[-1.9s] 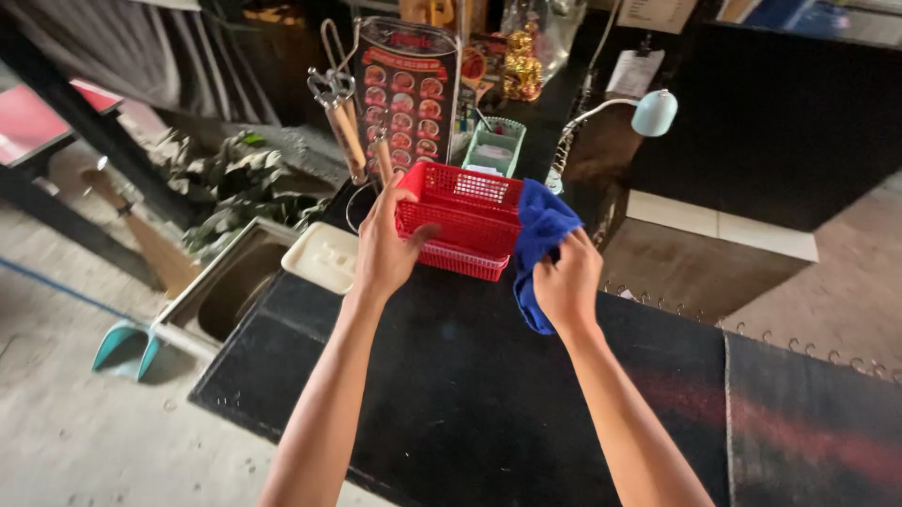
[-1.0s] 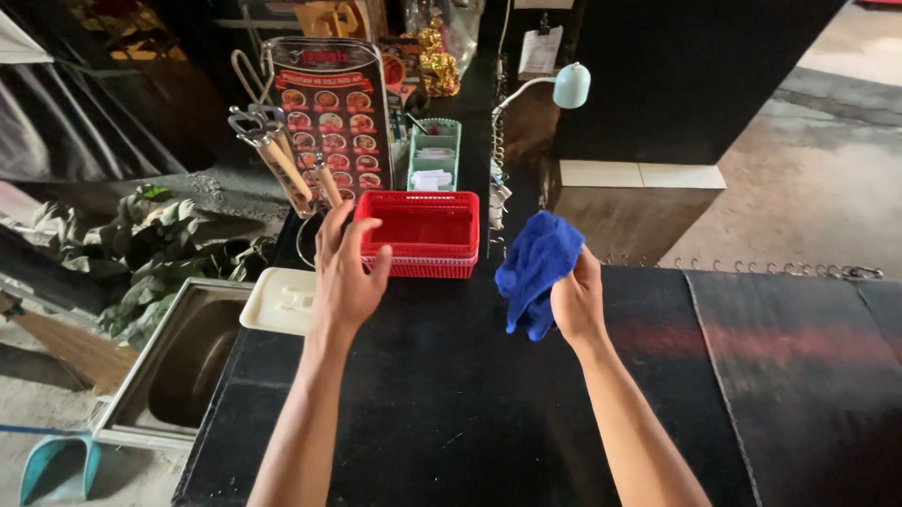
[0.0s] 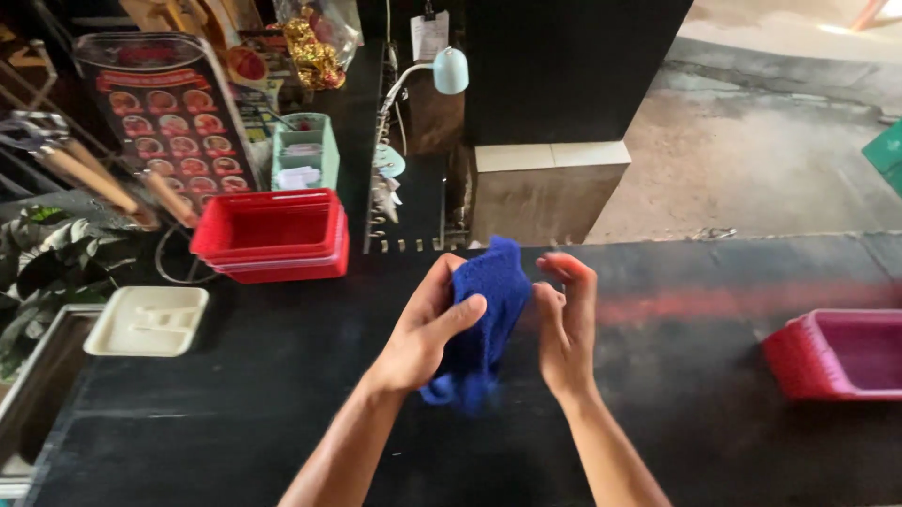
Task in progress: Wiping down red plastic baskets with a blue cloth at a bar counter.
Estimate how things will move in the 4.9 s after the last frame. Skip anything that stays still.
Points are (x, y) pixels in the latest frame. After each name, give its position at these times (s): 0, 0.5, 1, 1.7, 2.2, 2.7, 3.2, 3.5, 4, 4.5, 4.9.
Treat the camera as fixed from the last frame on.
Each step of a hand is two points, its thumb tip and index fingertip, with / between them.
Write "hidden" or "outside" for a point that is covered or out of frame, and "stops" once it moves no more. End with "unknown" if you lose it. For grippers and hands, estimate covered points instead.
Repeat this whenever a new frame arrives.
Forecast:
blue cloth: (482, 321) (668, 346) outside outside outside outside outside outside outside outside outside
pink plastic basket: (855, 353) (855, 353) (855, 353) (687, 353) (646, 346) (640, 368) outside outside outside outside outside
red plastic basket: (795, 359) (795, 359) hidden hidden (714, 412) (809, 473) (788, 396) stops
red plastic basket: (779, 363) (779, 363) hidden hidden (754, 435) (771, 419) (789, 403) stops
left hand: (481, 296)/(476, 287) (666, 334)/(642, 325) (793, 380)/(795, 311) (893, 419)/(777, 329) (830, 429)/(761, 391) outside outside outside outside outside outside
right hand: (542, 287)/(553, 258) (686, 349)/(654, 330) outside outside/(895, 314) (892, 360)/(899, 359) outside outside outside outside outside outside

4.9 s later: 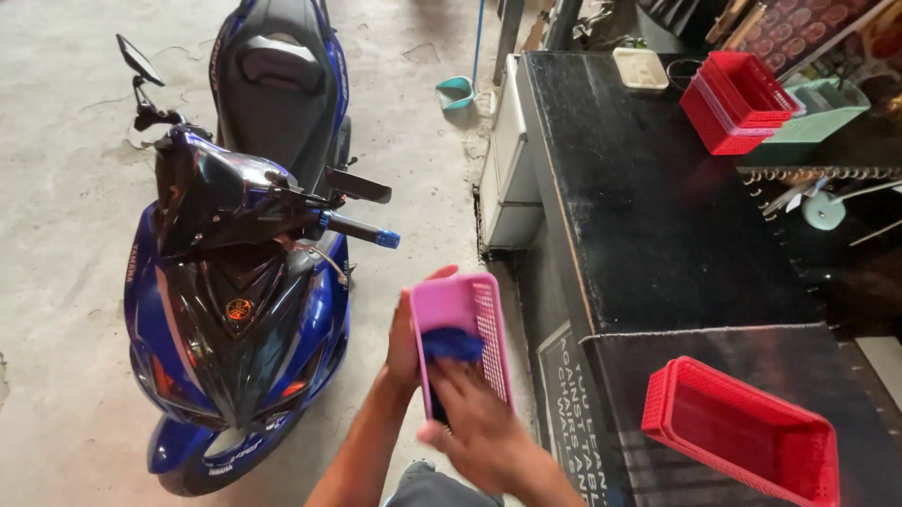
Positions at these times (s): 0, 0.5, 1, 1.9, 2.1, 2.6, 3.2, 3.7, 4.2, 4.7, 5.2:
blue cloth: (450, 349) (446, 350) (482, 373) (463, 373) (458, 381) (492, 423) (481, 441) (510, 391) (440, 350) (419, 334) (421, 335)
pink plastic basket: (462, 342) (463, 334) (457, 331) (464, 321) (459, 324) (495, 312) (469, 344) (429, 325) (462, 346) (455, 341) (462, 351)
left hand: (403, 287)/(453, 268) (398, 285)/(444, 266) (391, 281)/(433, 255) (420, 280)/(447, 255) (403, 271)/(434, 254) (434, 355)/(404, 257) (467, 440)/(452, 298) (329, 341)/(426, 269) (353, 347)/(452, 285) (345, 347)/(434, 289) (348, 353)/(448, 296)
right hand: (417, 430)/(434, 362) (409, 424)/(432, 347) (487, 401)/(479, 371) (463, 405)/(448, 386) (449, 418)/(445, 401) (474, 394)/(470, 383) (441, 493)/(429, 393) (507, 366)/(513, 349) (410, 432)/(433, 356) (392, 413)/(407, 348) (391, 415)/(404, 346)

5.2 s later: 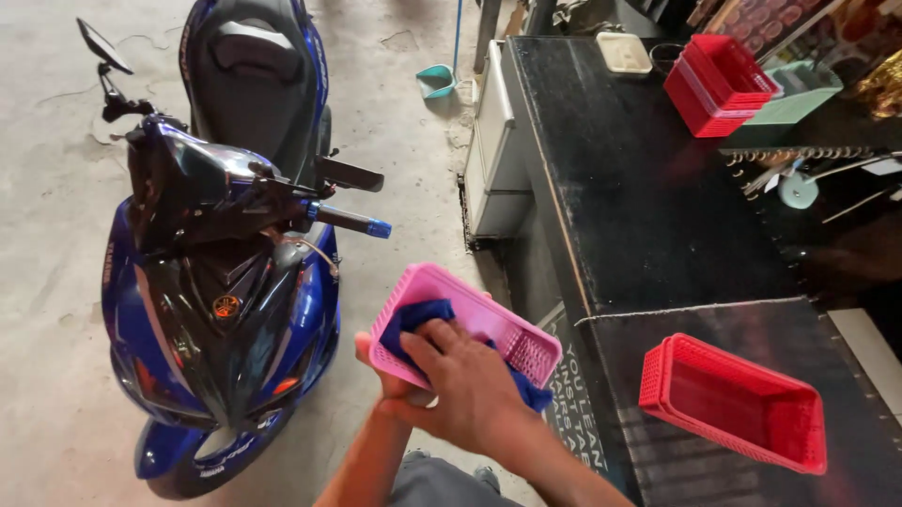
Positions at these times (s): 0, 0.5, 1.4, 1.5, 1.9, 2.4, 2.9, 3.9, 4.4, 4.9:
blue cloth: (420, 327) (437, 334) (481, 356) (486, 361) (522, 385) outside outside outside outside outside
pink plastic basket: (465, 338) (462, 344) (453, 327) (461, 328) (489, 336) (633, 454) outside outside outside outside
left hand: (347, 348)/(444, 287) (356, 344)/(433, 308) (374, 326)/(435, 290) (375, 328)/(441, 294) (400, 301)/(484, 269) (555, 388)/(663, 385) (708, 494)/outside (744, 469)/outside (724, 442)/(780, 473) outside/(828, 497)
right hand: (394, 409)/(403, 339) (393, 429)/(408, 346) (466, 389)/(469, 368) (464, 399)/(477, 370) (493, 414)/(507, 401) outside outside outside outside outside

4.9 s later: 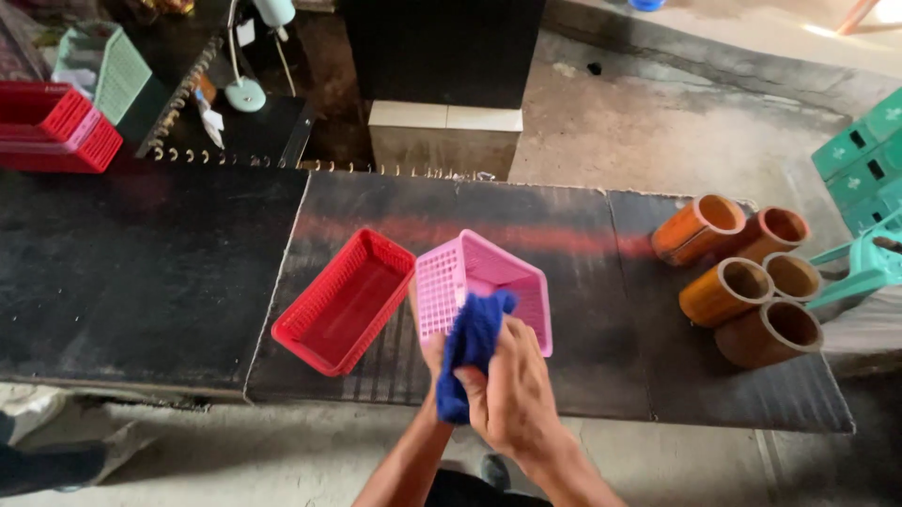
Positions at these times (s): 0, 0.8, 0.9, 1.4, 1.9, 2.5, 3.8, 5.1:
blue cloth: (471, 345) (494, 373) (511, 357) (462, 361) (554, 357) (542, 374) (546, 380) (535, 325)
pink plastic basket: (482, 296) (459, 313) (440, 311) (443, 314) (478, 319) (487, 368) (490, 369) (473, 373)
left hand: (435, 347)/(431, 275) (386, 360)/(395, 301) (346, 352)/(386, 293) (394, 340)/(412, 295) (448, 316)/(380, 269) (443, 327)/(447, 356) (441, 298)/(466, 322) (407, 340)/(416, 380)
right hand: (459, 368)/(486, 315) (501, 349)/(520, 339) (525, 351)/(532, 336) (452, 352)/(476, 331) (552, 321)/(555, 308) (560, 367)/(540, 335) (535, 347)/(534, 336) (521, 349)/(533, 327)

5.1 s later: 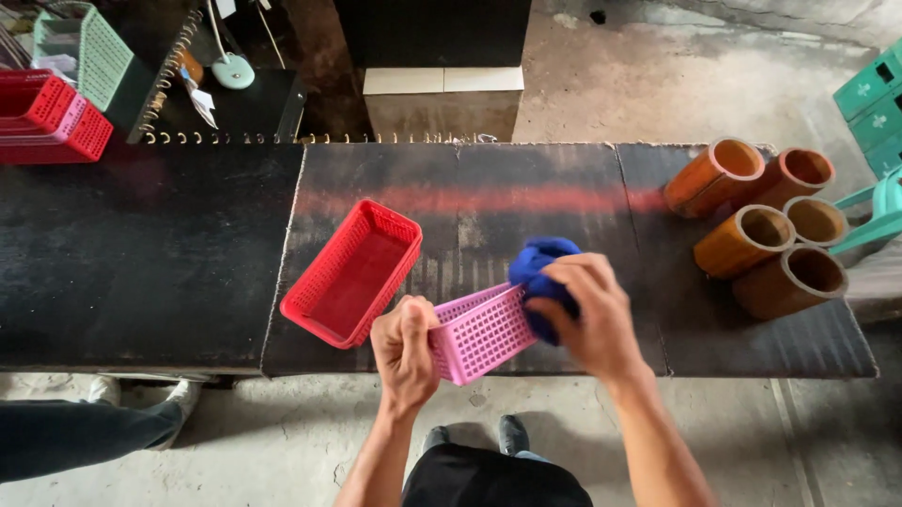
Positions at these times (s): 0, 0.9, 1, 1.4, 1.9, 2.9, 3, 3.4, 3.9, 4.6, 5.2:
blue cloth: (543, 282) (535, 322) (537, 319) (555, 306) (583, 306) (532, 363) (521, 354) (543, 303) (463, 293) (479, 291) (535, 260)
pink plastic basket: (482, 332) (466, 349) (456, 346) (467, 335) (482, 325) (452, 374) (417, 361) (474, 336) (527, 289) (522, 283) (492, 298)
left hand: (413, 304)/(425, 343) (389, 324)/(408, 353) (360, 315)/(391, 353) (342, 297)/(385, 336) (359, 284)/(393, 326) (363, 313)/(413, 354) (326, 306)/(376, 347) (445, 342)/(450, 310) (452, 296)/(463, 287) (448, 296)/(458, 285) (438, 287)/(462, 289)
right hand: (529, 307)/(540, 284) (534, 320)/(533, 288) (552, 327)/(544, 294) (587, 306)/(550, 269) (629, 295)/(583, 256) (565, 350)/(517, 311) (537, 331)/(502, 309) (545, 282)/(546, 288) (427, 340)/(458, 298) (425, 377)/(431, 303) (558, 268)/(546, 235)

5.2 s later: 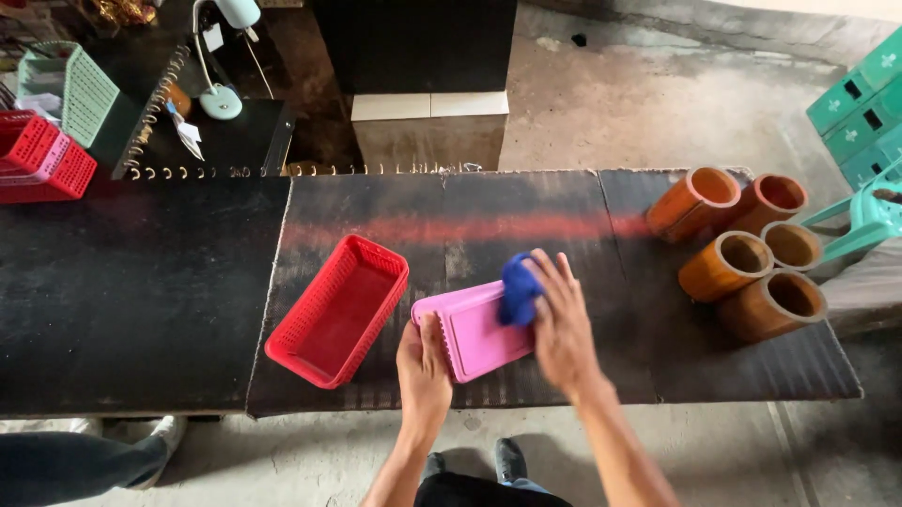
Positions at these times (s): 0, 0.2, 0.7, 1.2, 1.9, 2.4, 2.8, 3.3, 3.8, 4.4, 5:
blue cloth: (520, 289) (475, 310) (522, 283) (526, 279) (474, 321) (529, 327) (604, 346) (664, 331) (479, 333) (487, 345) (519, 297)
pink plastic basket: (479, 327) (512, 304) (482, 326) (303, 231) (227, 271) stops
red plastic basket: (338, 310) (338, 310) (338, 310) (338, 310) (338, 310) (445, 294) (551, 275) (550, 247) (525, 268) (501, 284) (486, 307)
red plastic basket: hidden hidden hidden hidden hidden (424, 315) (558, 288) (592, 293) stops
left hand: (424, 318)/(449, 319) (443, 333)/(449, 327) (432, 318)/(454, 313) (282, 307)/(257, 283) (217, 343)/(226, 303) (432, 354)/(394, 264) (513, 321)/(531, 244) (495, 320)/(486, 219) (486, 330)/(461, 275) (479, 345)/(451, 301) (477, 363)/(430, 287)
right hand: (543, 297)/(530, 263) (454, 371)/(436, 327) (543, 283)/(531, 262) (567, 262)/(539, 271) (504, 305)/(479, 309) (576, 315)/(546, 295) (659, 342)/(634, 309) (693, 342)/(683, 299) (473, 373)/(489, 324) (482, 396)/(470, 345) (499, 344)/(500, 289)

